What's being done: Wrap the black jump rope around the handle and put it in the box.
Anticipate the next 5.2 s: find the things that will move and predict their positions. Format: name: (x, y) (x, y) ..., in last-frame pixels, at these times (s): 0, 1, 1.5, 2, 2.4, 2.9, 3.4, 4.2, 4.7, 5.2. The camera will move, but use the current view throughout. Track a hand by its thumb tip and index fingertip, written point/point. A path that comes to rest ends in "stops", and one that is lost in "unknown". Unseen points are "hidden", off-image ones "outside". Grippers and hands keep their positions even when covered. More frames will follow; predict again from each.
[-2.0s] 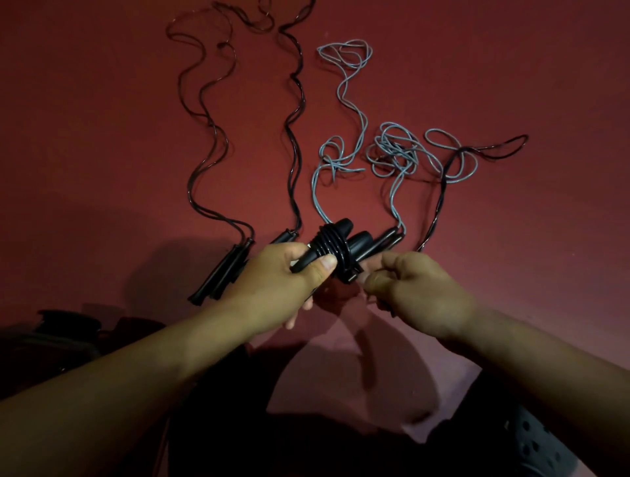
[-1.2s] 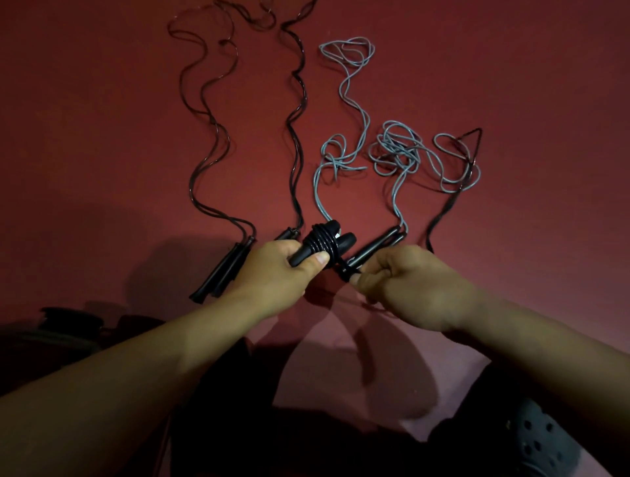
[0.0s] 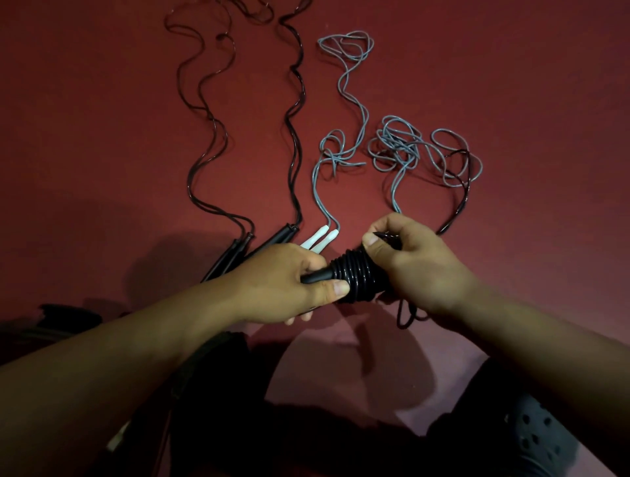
black jump rope: (355, 275) (367, 287) (388, 275) (383, 246) (332, 220) (325, 248) (334, 272) (394, 306) (412, 259) (365, 241)
left hand: (347, 284)/(320, 298) (359, 283)/(313, 307) (365, 285)/(353, 306) (363, 275)/(354, 290) (329, 240)/(320, 261) (319, 268)/(310, 277) (325, 293)/(309, 291) (365, 322)/(345, 315) (373, 299)/(379, 295) (352, 271)/(345, 262)
right hand: (365, 236)/(367, 244) (370, 244)/(382, 247) (376, 236)/(368, 233) (370, 273)/(376, 285) (354, 283)/(334, 281) (348, 289)/(368, 313) (348, 265)/(354, 284) (372, 252)/(372, 250) (381, 255)/(384, 262) (363, 267)/(368, 295)

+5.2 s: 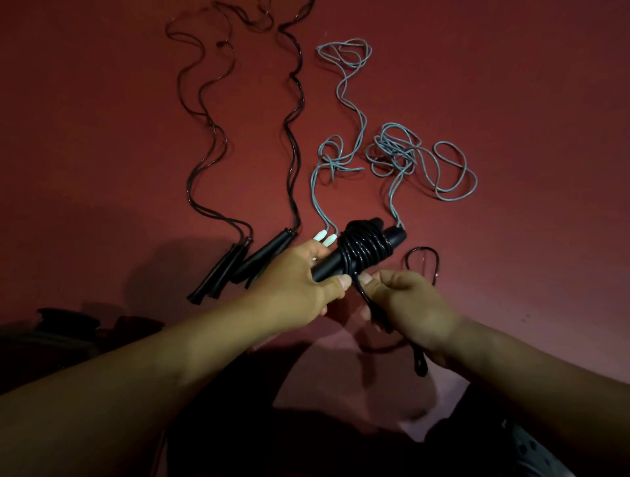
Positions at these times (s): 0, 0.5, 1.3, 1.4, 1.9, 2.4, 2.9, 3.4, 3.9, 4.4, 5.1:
black jump rope: (362, 246) (311, 227) (343, 263) (343, 262) (359, 295) (375, 289) (392, 303) (388, 255) (350, 237) (320, 245) (377, 309)
left hand: (349, 276)/(342, 267) (304, 256)/(294, 252) (324, 281)/(327, 267) (325, 281)/(325, 269) (329, 311)/(331, 301) (337, 303)/(346, 296) (339, 315)/(358, 298) (349, 289)/(358, 279) (332, 261)/(329, 259) (308, 266)/(302, 265) (343, 318)/(350, 300)
right hand: (359, 272)/(365, 300) (342, 291)/(340, 305) (358, 247)/(353, 265) (357, 244)/(355, 263) (346, 256)/(350, 271) (364, 240)/(372, 244) (372, 258)/(368, 257) (360, 281)/(363, 285) (338, 271)/(347, 301) (334, 284)/(346, 306) (344, 270)/(359, 259)

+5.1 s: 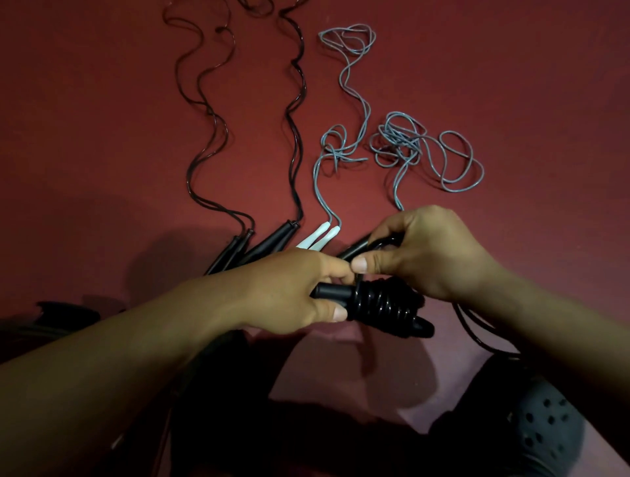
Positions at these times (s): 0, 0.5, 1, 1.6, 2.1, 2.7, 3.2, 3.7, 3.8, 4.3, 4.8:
black jump rope: (384, 304) (418, 281) (355, 201) (332, 206) (339, 229) (347, 264) (377, 284) (409, 307) (420, 281) (374, 191) (361, 228)
left hand: (348, 314)/(356, 295) (362, 307)/(373, 294) (333, 230)/(340, 242) (315, 227)/(310, 240) (319, 248)/(301, 252) (327, 276)/(315, 272) (347, 285)/(342, 283) (358, 299)/(360, 295) (361, 285)/(367, 282) (339, 219)/(354, 225) (332, 239)/(329, 253)
right hand: (350, 264)/(365, 253) (374, 234)/(380, 239) (354, 248)/(360, 283) (346, 279)/(363, 294) (353, 285)/(366, 302) (359, 249)/(363, 258) (360, 231)/(368, 246) (376, 249)/(386, 254) (375, 243)/(386, 254) (365, 241)/(373, 262) (348, 272)/(344, 282)

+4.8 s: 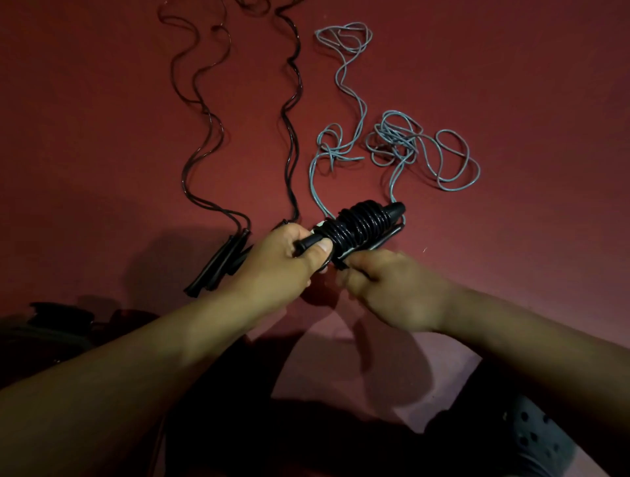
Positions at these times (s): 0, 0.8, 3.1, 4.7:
black jump rope: (354, 227) (336, 256) (317, 306) (331, 269)
left hand: (326, 239)/(323, 253) (326, 261)/(310, 258) (323, 246)/(334, 282) (357, 263)/(330, 280)
right hand: (342, 272)/(338, 281) (354, 277)/(354, 290) (345, 229)/(349, 250) (343, 228)/(364, 253)

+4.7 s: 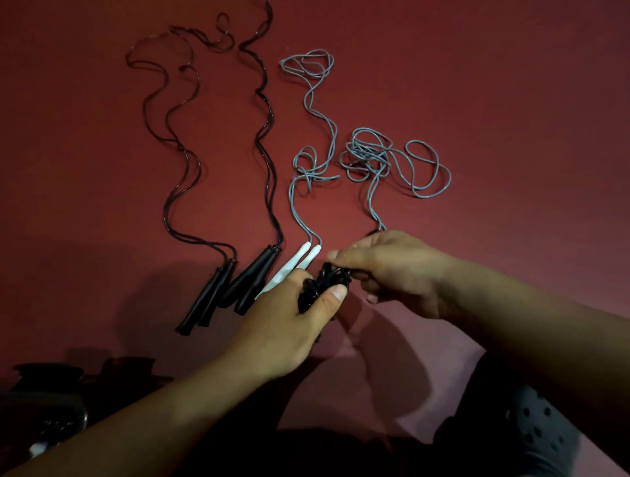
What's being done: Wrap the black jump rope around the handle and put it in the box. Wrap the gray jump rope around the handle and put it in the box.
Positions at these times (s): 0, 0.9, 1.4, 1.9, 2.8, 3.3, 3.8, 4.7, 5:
black jump rope: (317, 293) (263, 331) (140, 424) outside hidden hidden hidden hidden hidden
gray jump rope with black handles: (377, 224) (377, 224) (377, 224) (377, 224) (377, 224) (377, 224) (377, 224) (353, 265) (367, 293)
left hand: (341, 285)/(318, 303) (264, 266)/(288, 293) unknown
right hand: (324, 252)/(346, 275) (282, 265)/(277, 267) (58, 319)/(56, 324) outside (44, 361)/(35, 376) (272, 248)/(284, 249) (376, 255)/(385, 263) (382, 285)/(390, 296) (390, 269)/(389, 256)

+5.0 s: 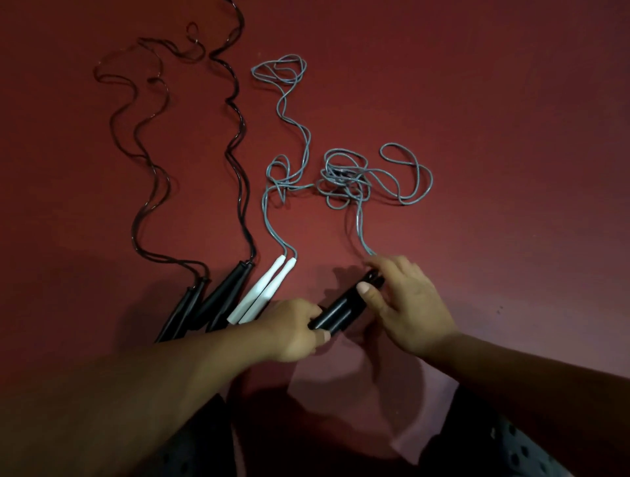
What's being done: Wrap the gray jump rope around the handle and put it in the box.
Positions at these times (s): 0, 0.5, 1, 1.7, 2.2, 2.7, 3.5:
gray jump rope with black handles: (346, 305) (307, 316) (293, 330) (276, 310) (235, 278) (233, 257) (288, 321)
left hand: (328, 334)/(324, 337) (282, 309)/(289, 295) (303, 315)/(315, 328) (277, 289)/(289, 295) (242, 270)/(246, 281) (244, 257)/(242, 268) (302, 335)/(278, 355)
right hand: (361, 283)/(362, 269) (330, 321)/(350, 348) (305, 348)/(301, 387) (318, 326)/(332, 379) (326, 357)/(345, 359) (323, 324)/(343, 326) (316, 276)/(311, 278)

